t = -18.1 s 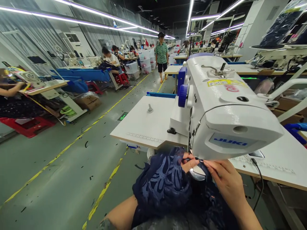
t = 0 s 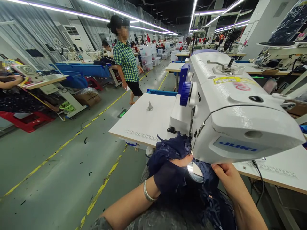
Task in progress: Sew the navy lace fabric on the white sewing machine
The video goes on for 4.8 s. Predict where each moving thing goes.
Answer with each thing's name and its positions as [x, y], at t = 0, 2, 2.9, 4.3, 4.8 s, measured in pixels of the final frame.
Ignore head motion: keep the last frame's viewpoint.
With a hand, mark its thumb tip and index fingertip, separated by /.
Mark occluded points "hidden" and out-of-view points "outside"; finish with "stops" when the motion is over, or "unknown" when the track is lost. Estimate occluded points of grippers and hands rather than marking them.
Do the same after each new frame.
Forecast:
navy lace fabric: [185, 174] [183, 179] [179, 184] [183, 181] [187, 177]
right hand: [210, 161]/[208, 158] [209, 166]/[207, 164] [201, 185]/[193, 177] [204, 164]/[204, 163] unknown

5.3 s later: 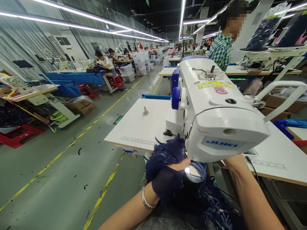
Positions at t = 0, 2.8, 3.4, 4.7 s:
right hand: [212, 139]/[210, 140] [205, 169]/[197, 163] [200, 161]/[196, 157] [208, 162]/[205, 158]

